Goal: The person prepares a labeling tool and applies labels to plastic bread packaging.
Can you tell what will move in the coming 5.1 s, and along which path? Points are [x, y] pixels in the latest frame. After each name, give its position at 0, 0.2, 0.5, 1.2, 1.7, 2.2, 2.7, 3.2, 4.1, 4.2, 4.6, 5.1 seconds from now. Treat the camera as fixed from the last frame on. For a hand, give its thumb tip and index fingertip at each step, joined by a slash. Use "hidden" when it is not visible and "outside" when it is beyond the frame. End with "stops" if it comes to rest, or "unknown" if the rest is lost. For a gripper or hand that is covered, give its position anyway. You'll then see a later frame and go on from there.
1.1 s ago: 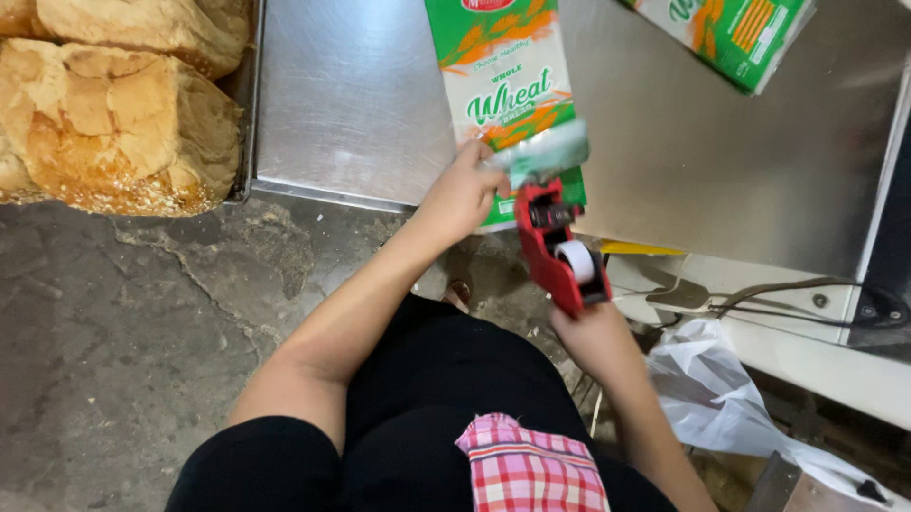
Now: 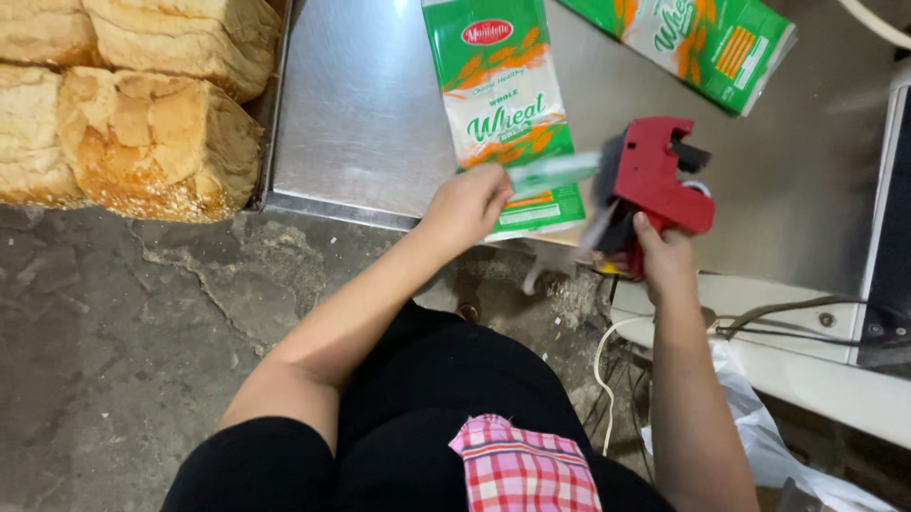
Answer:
red price label gun: [652, 188] [647, 167] stops
bunch of green wheat bread bags: [501, 107] [500, 102] [497, 92] [470, 98] [462, 82] [493, 102] [525, 125] [747, 154] outside outside [651, 17] [639, 10]
thin bunch of green wheat bread bags: [534, 210] [534, 210] hidden hidden hidden [458, 154] [486, 163] [506, 138] [457, 120] [455, 127] [450, 140] [484, 135]
left hand: [507, 194]/[500, 189] [516, 210]/[509, 204] [464, 204]/[428, 125] [445, 101]/[460, 89] [457, 87]/[467, 69] [484, 51]/[488, 36] [514, 35]/[509, 40] [514, 52]/[510, 54] [424, 70]/[417, 77] [422, 92]/[420, 100] [414, 109]/[415, 112] [437, 119]/[446, 116]
right hand: [640, 222]/[633, 218] [582, 226]/[618, 177] [499, 199]/[495, 170] [422, 166]/[409, 141] [417, 155]/[399, 117] [550, 237]/[519, 162] [575, 243]/[534, 191] [895, 172]/[892, 164] outside outside [761, 71]/[729, 55] [558, 39]/[512, 44]

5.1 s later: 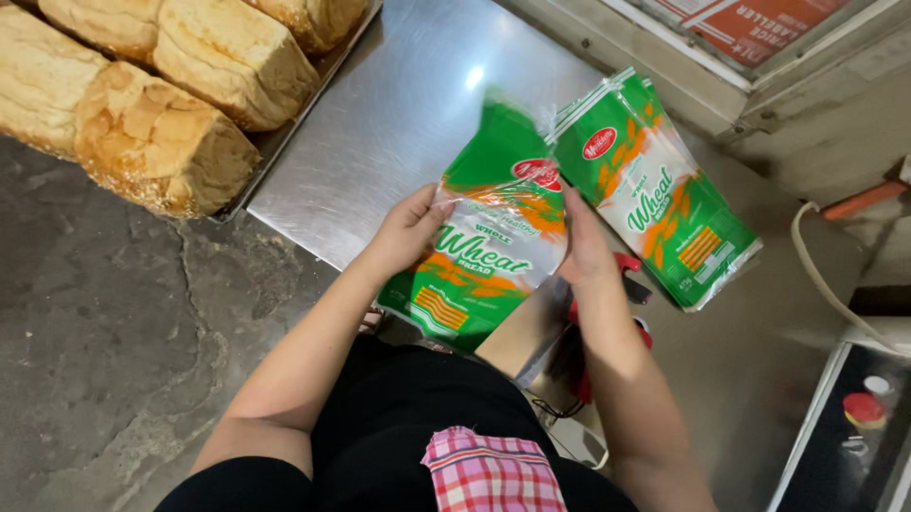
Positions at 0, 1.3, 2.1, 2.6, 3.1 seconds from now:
thin bunch of green wheat bread bags: [484, 235] [423, 196] [440, 208] [442, 204] [415, 234]
left hand: [448, 207]/[457, 207] [390, 160]/[411, 165] [380, 237]/[399, 221] [402, 216]/[390, 168] [388, 243]/[382, 197]
right hand: [568, 189]/[532, 176] [482, 186]/[485, 174] [466, 269]/[466, 246] [463, 236]/[481, 215] [548, 309]/[568, 292]

